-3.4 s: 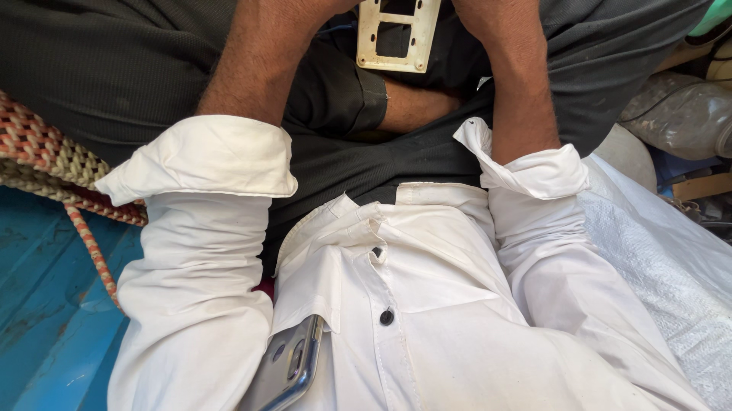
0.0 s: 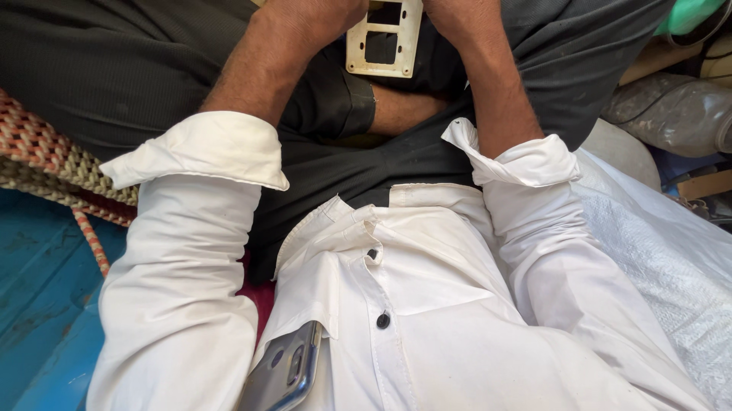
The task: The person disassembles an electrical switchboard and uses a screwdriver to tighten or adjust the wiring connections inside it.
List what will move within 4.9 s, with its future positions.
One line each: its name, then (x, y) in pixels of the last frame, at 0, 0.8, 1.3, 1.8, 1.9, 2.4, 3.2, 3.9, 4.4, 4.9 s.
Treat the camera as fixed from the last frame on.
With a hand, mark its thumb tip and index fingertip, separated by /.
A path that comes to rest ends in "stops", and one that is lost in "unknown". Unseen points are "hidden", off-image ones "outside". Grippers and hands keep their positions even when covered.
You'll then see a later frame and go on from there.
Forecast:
cream switchboard panel with blue wires: hidden hidden (381, 8) outside outside outside outside outside outside outside

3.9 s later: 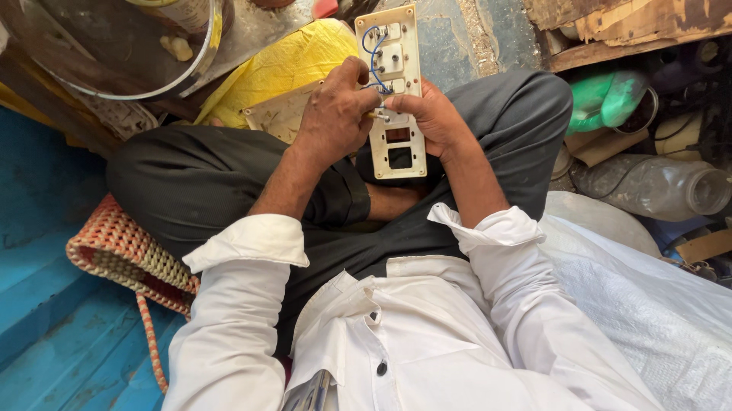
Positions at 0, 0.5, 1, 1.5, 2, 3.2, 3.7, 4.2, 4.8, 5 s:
cream switchboard panel with blue wires: (392, 91) (430, 78) (439, 72) (434, 72) (435, 71) (407, 100) (426, 108) stops
yellow screwdriver: (372, 113) (362, 107) (378, 98) (381, 98) (392, 90) (384, 119) (379, 145) stops
left hand: (366, 113)/(373, 103) (365, 112)/(369, 84) (382, 105)/(377, 91) (381, 106)/(380, 93) (377, 103)/(385, 97) (379, 133)/(377, 115) (377, 155)/(370, 144) (381, 146)/(374, 143) (378, 145)/(371, 147) (379, 146)/(370, 149)
right hand: (390, 102)/(384, 80) (416, 83)/(415, 62) (420, 79)/(423, 57) (416, 78)/(418, 57) (417, 79)/(420, 58) (401, 100)/(400, 76) (412, 118)/(412, 101) stops

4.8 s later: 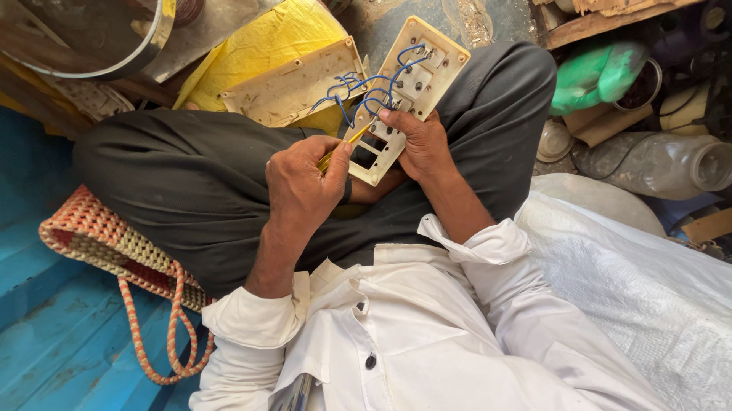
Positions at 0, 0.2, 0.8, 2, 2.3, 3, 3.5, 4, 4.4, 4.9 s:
yellow screwdriver: (344, 146) (344, 145) (355, 135) (359, 131) (363, 131) (346, 141) (349, 143) (357, 135) (364, 129) (347, 126)
left hand: (346, 145)/(341, 146) (348, 146)/(340, 148) (352, 151)/(347, 139) (351, 148)/(358, 128) (355, 155)/(353, 149) (350, 151)/(344, 135) (354, 150)/(346, 139) (354, 149)/(344, 146) (355, 156)/(353, 145) (359, 149)/(359, 144)

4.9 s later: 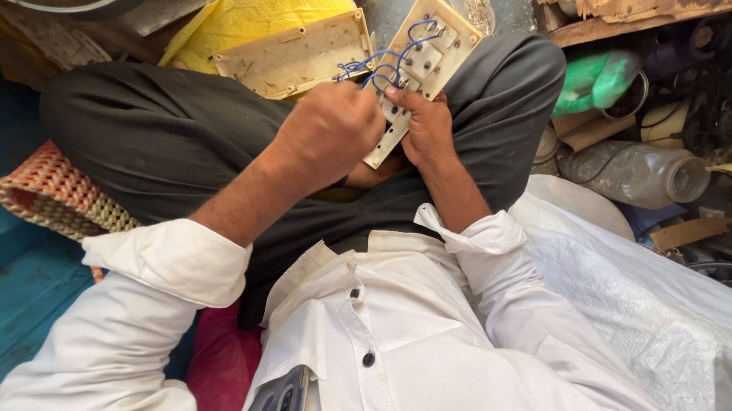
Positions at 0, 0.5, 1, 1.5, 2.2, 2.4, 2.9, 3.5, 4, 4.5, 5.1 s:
cream switchboard panel with blue wires: (412, 78) (393, 82) (366, 85) (346, 52) (339, 57) (330, 58) (332, 59) (368, 71) (380, 71) (378, 76) (370, 83)
yellow screwdriver: (353, 101) (336, 98) (318, 86) (323, 77) (332, 85) (312, 61) (278, 27) (296, 44) (349, 87) (350, 101) (344, 96)
left hand: (362, 127)/(363, 121) (330, 115)/(342, 89) (338, 99)/(329, 81) (340, 87)/(330, 75) (325, 91)/(325, 85) (322, 76)/(315, 71) (301, 40)/(299, 41) (328, 57)/(331, 52) (349, 84)/(358, 70) (361, 91)/(356, 84) (359, 91)/(356, 79)
right hand: (391, 92)/(398, 72) (389, 87)/(375, 73) (371, 74)/(364, 67) (340, 90)/(349, 77) (352, 91)/(356, 81) (358, 92)/(362, 67) (364, 96)/(372, 48) (381, 80)/(340, 67) (399, 65)/(365, 57) (391, 69)/(363, 56) (397, 62)/(356, 68)

